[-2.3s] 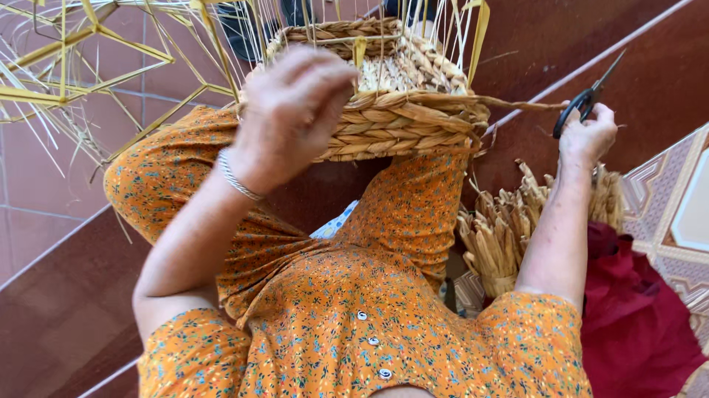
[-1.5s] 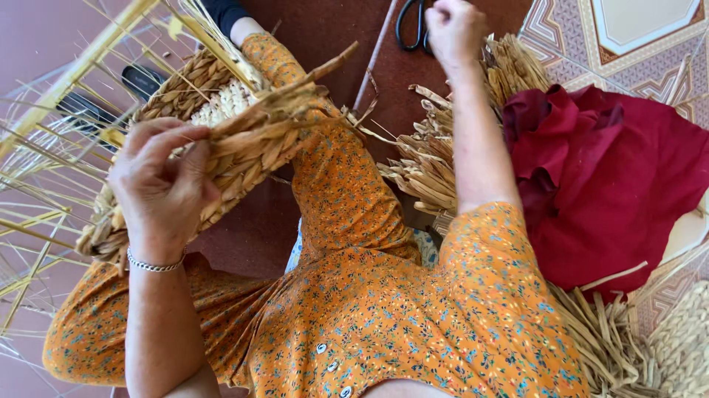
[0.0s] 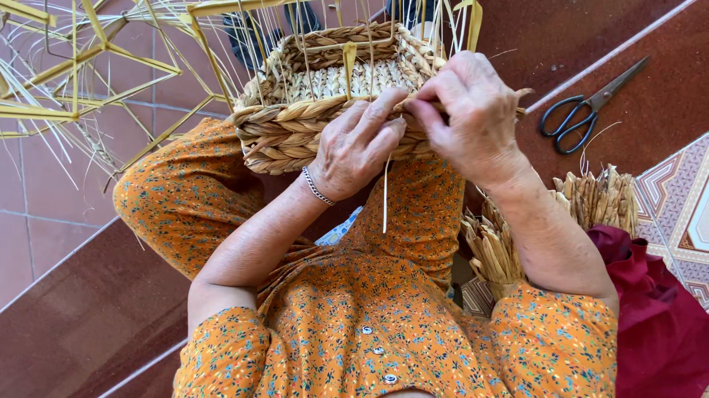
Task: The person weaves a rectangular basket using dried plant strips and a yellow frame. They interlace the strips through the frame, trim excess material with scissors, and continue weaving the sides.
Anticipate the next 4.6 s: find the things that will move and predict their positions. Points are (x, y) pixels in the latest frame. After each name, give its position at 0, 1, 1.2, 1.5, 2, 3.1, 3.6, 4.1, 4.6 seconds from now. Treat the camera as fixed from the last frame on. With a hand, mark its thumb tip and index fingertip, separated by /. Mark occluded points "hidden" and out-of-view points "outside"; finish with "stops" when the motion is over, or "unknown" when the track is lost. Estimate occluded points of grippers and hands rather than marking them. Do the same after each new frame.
rectangular woven basket with yellow frame: (343, 88) (347, 80) (344, 86) (340, 89) (330, 97) stops
left hand: (392, 129)/(393, 122) (413, 96)/(432, 67) (417, 127)/(418, 96) (428, 99)/(423, 83) (402, 110)/(391, 102) (407, 129)/(414, 104) (413, 111)/(410, 99) (411, 134)/(412, 105) (417, 103)/(416, 89)
right hand: (409, 100)/(426, 97) (470, 94)/(472, 82) (463, 91)/(460, 76) (466, 85)/(464, 83) (429, 110)/(465, 109) (507, 141)/(514, 121) (447, 131)/(451, 123) (452, 118)/(456, 115) (466, 108)/(460, 95)

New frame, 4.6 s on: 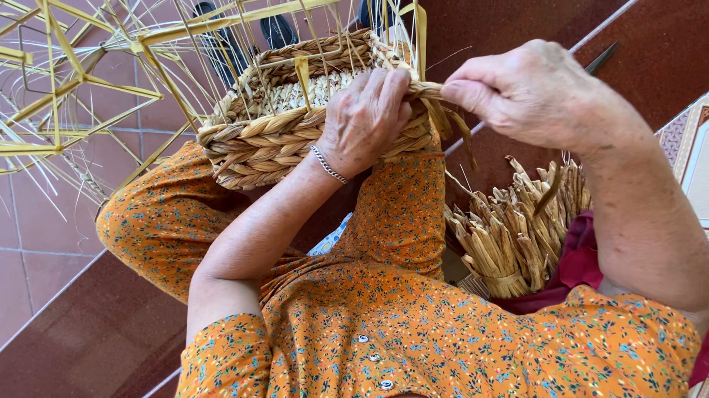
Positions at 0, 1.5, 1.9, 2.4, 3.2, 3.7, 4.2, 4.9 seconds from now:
rectangular woven basket with yellow frame: (316, 99) (311, 99) (322, 103) (312, 102) (307, 101) (267, 98) (231, 113) (333, 103)
left hand: (405, 97)/(402, 83) (389, 86)/(398, 69) (405, 104)/(403, 110) (420, 82)/(396, 106) (417, 72)/(394, 96) (358, 64)/(341, 76) (159, 149)/(151, 160) (228, 143)/(231, 150)
right hand: (452, 96)/(445, 85) (428, 61)/(421, 37) (445, 57)/(428, 73) (542, 96)/(514, 95) (444, 57)/(441, 55) (427, 79)/(417, 78) (331, 28)/(338, 25) (434, 56)/(457, 33)

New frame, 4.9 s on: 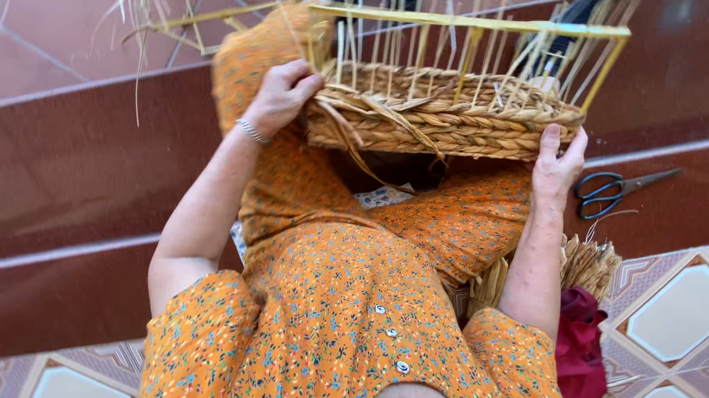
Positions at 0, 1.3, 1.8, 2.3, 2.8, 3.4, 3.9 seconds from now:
rectangular woven basket with yellow frame: (443, 99) (418, 76) (422, 76) (420, 76) (429, 83) (424, 82) (427, 77)
left hand: (324, 73)/(320, 81) (311, 111)/(300, 64) (333, 80)/(335, 73) (344, 96)/(337, 79) (334, 80)/(323, 65) (346, 81)/(352, 77) (359, 120)/(352, 101)
right hand: (554, 115)/(580, 107) (363, 96)/(363, 86) (364, 90)/(367, 79) (360, 86)/(369, 93) (349, 102)/(373, 112) (346, 128)/(340, 105) (364, 90)/(376, 87)

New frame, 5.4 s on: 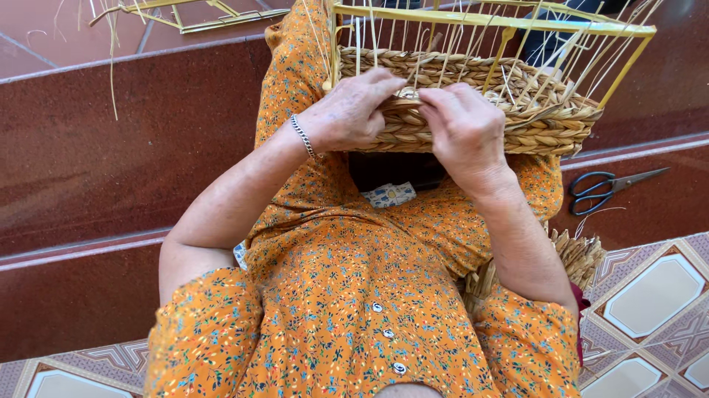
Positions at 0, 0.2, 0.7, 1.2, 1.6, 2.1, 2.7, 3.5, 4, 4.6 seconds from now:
rectangular woven basket with yellow frame: (465, 91) (466, 93) (468, 93) (462, 98) (467, 100) (469, 99) (471, 101) (469, 135) (450, 130) (477, 127)
left hand: (384, 112)/(405, 83) (399, 131)/(396, 104) (388, 105)/(391, 101) (385, 78)/(395, 66) (407, 91)/(410, 86) (406, 120)/(417, 102) (418, 112)/(412, 104) (394, 117)/(399, 107) (379, 112)/(382, 108) (390, 119)/(398, 107)
right hand: (424, 104)/(424, 93) (423, 94)/(429, 89) (410, 95)/(436, 99) (502, 136)/(517, 138) (422, 137)/(427, 129) (437, 98)/(444, 103) (470, 78)/(455, 99) (494, 166)/(506, 176) (562, 271)/(574, 274) (617, 160)/(619, 154)

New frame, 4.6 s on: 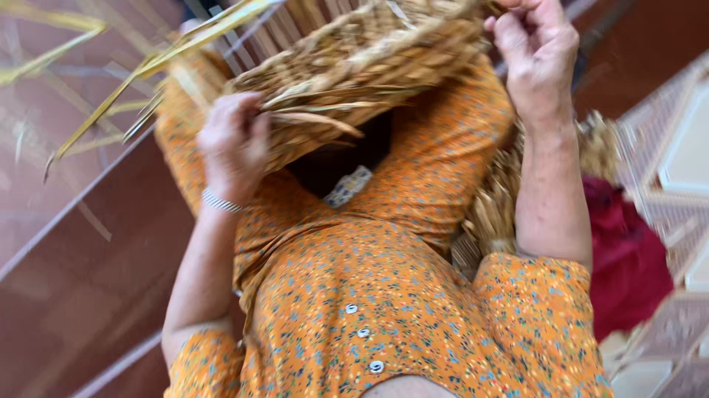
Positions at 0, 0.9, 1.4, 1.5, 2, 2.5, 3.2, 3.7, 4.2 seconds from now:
rectangular woven basket with yellow frame: (349, 72) (322, 52) (325, 50) (323, 51) (315, 53) (324, 53) (325, 55) (327, 53) (331, 60)
long dried plant strip: (495, 9) (404, 60) (408, 59) (416, 63) (393, 82) (372, 99) hidden hidden hidden
left hand: (262, 114)/(256, 101) (274, 86)/(265, 76) (283, 65)/(284, 53) (284, 64)/(287, 54) (313, 103)/(299, 70) (298, 78)/(289, 61) (296, 65)/(250, 19) (301, 80)/(307, 56) (339, 92)/(322, 75)
right hand: (503, 17)/(502, 10) (286, 84)/(295, 77) (322, 95)/(318, 85) (323, 96)/(315, 81) (296, 52)/(301, 48) (322, 52)/(335, 44) (341, 80)/(354, 61) (360, 99)/(360, 78) (352, 44)/(366, 44)

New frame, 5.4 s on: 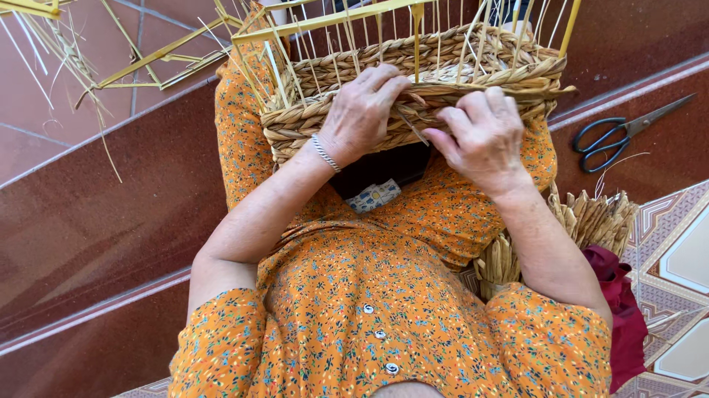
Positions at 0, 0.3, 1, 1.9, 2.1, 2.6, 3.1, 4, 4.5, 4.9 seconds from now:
rectangular woven basket with yellow frame: (412, 86) (412, 84) (409, 86) (413, 83) (413, 83) (401, 78) (392, 108) (388, 107) (386, 107) (384, 119)
long dried plant strip: (512, 94) (551, 92) (548, 97) (556, 105) (556, 105) (467, 134) (449, 179) (443, 168) (442, 168) (438, 178)
left hand: (386, 96)/(403, 72) (402, 109)/(407, 87) (407, 61)/(407, 57) (336, 96)/(339, 71) (261, 119)/(242, 95) (258, 96)/(241, 73) (236, 105)/(231, 86) (357, 156)/(379, 135) (358, 153)/(377, 128) (354, 161)/(369, 140)
right hand: (434, 125)/(449, 112) (452, 96)/(456, 93) (420, 58)/(411, 46) (503, 60)/(491, 74) (545, 62)/(531, 70) (539, 77)/(541, 74) (514, 144)/(517, 149) (513, 128)/(521, 130) (513, 127)/(520, 130) (504, 138)/(508, 142)

